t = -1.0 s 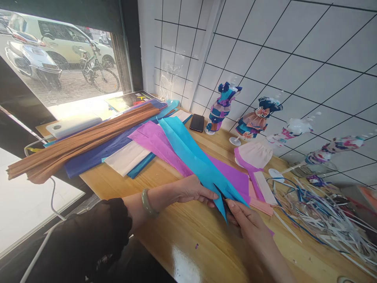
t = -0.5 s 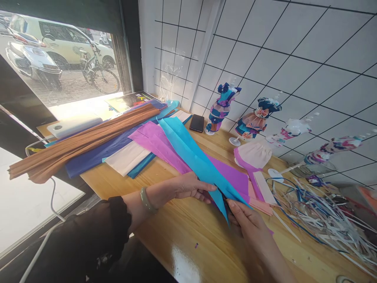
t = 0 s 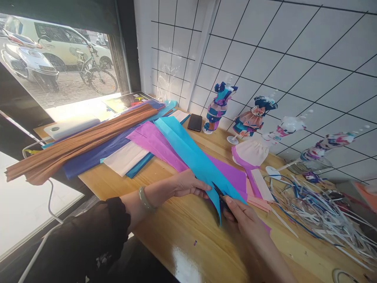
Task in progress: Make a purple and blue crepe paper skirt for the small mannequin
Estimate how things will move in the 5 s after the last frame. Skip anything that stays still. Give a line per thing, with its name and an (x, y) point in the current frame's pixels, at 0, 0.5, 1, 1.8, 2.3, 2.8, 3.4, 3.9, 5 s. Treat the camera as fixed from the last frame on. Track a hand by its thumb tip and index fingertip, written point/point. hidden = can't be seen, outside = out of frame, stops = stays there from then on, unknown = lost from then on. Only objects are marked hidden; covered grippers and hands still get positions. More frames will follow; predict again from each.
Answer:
black and yellow snip scissors: (223, 198) (221, 197) (221, 196) (220, 196) (221, 197) (220, 198) (218, 197) (215, 192) (214, 190)
left hand: (216, 190)/(218, 185) (218, 191)/(219, 188) (217, 193)/(219, 188) (217, 193)/(219, 189) (214, 187)/(217, 185) (210, 182)/(211, 176) (209, 186)/(211, 181) stops
right hand: (225, 197)/(231, 216) (222, 195)/(228, 212) (222, 195)/(230, 213) (221, 195)/(229, 213) (222, 195)/(229, 214) (224, 195)/(231, 215) (220, 192)/(227, 213) (214, 187)/(222, 205) (214, 187)/(223, 203)

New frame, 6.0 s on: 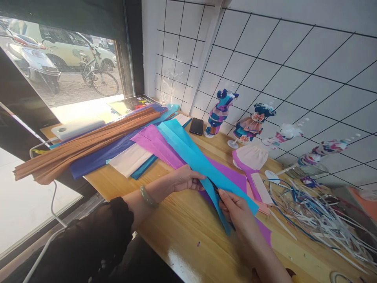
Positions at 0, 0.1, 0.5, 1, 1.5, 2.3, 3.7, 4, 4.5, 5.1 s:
black and yellow snip scissors: (218, 193) (218, 193) (217, 191) (215, 188) (215, 186) (214, 185) (211, 181) stops
right hand: (219, 188)/(227, 205) (219, 188)/(226, 205) (217, 184)/(223, 201) (215, 182)/(222, 197) (215, 181)/(221, 197) (213, 182)/(221, 195) (210, 175)/(218, 191) stops

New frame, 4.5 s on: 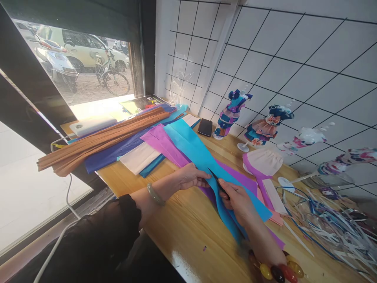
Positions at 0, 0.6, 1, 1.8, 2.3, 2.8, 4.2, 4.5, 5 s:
black and yellow snip scissors: (219, 183) (219, 182) (219, 182) (219, 184) (216, 178) (216, 176) (214, 174) (216, 177) (256, 201)
left hand: (214, 178)/(214, 174) (215, 178)/(214, 175) (216, 179)/(215, 176) (209, 170)/(206, 168) (212, 172)/(209, 170) (211, 171)/(210, 168) stops
right hand: (219, 177)/(227, 194) (218, 177)/(227, 192) (218, 178)/(228, 192) (219, 178)/(226, 193) (215, 171)/(223, 187) (214, 170)/(223, 185) (212, 171)/(224, 184) (214, 171)/(224, 185) (247, 204)/(247, 204)

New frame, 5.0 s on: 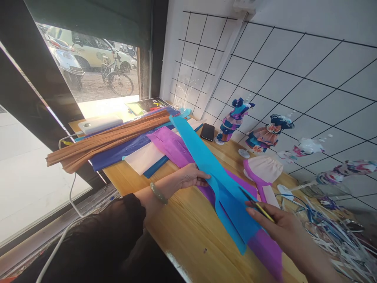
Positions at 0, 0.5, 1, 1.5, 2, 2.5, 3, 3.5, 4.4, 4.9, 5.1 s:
turquoise crepe paper sheet: (217, 176) (217, 178) (219, 178) (218, 178) (230, 194) (230, 192) (228, 192) (231, 199) (230, 193) stops
black and yellow snip scissors: (257, 206) (267, 209) (270, 213) (278, 217) (313, 249) (294, 231) (252, 224) (289, 280) (232, 211) (230, 204) (227, 201)
left hand: (214, 178)/(213, 172) (214, 177)/(214, 173) (213, 177)/(213, 174) (213, 178)/(214, 175) (215, 176)/(218, 179) (219, 185)/(218, 183) (219, 185)/(218, 181) (219, 188)/(220, 182) (221, 192)/(220, 186) stops
right hand: (248, 208)/(247, 209) (257, 214)/(261, 213) (259, 218)/(263, 217) (266, 222)/(266, 218) (296, 253)/(296, 247) (273, 228)/(273, 226) (236, 234)/(241, 234) outside (232, 202)/(230, 218) (229, 197)/(229, 213) (227, 194)/(230, 212)

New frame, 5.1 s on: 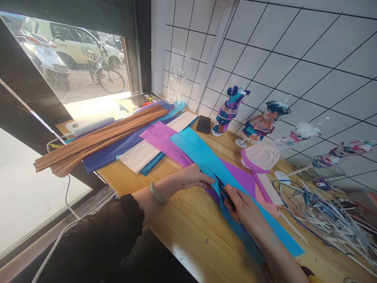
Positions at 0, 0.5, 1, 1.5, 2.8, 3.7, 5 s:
black and yellow snip scissors: (226, 192) (224, 188) (223, 187) (223, 187) (219, 182) stops
left hand: (219, 184)/(219, 177) (218, 183)/(219, 176) (218, 183)/(220, 177) (218, 183)/(219, 176) (213, 173)/(212, 170) stops
right hand: (225, 185)/(229, 202) (222, 182)/(227, 197) (221, 182)/(227, 197) (221, 183)/(227, 197) (219, 176)/(224, 189) stops

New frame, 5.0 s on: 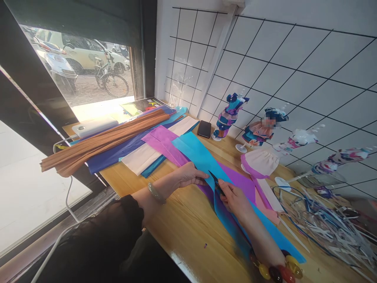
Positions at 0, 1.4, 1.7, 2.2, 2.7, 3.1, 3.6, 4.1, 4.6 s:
turquoise crepe paper sheet: (226, 182) (226, 181) (225, 179) (221, 175) (221, 175) (222, 176) (222, 175) (218, 171) (215, 168)
black and yellow snip scissors: (218, 186) (218, 185) (217, 183) (213, 178) (213, 178) (213, 178) (214, 177) (212, 173) (210, 170)
left hand: (213, 178)/(213, 173) (210, 174)/(210, 171) (211, 175)/(209, 172) (211, 175)/(206, 173) (211, 175)/(208, 173) (211, 175)/(209, 172) (207, 166)/(204, 166) stops
right hand: (218, 179)/(223, 191) (218, 179)/(223, 192) (216, 176)/(221, 189) (212, 171)/(219, 184) (211, 172)/(217, 184) (211, 172)/(218, 184) (213, 172)/(218, 184) (210, 168)/(218, 180) (208, 166)/(217, 178)

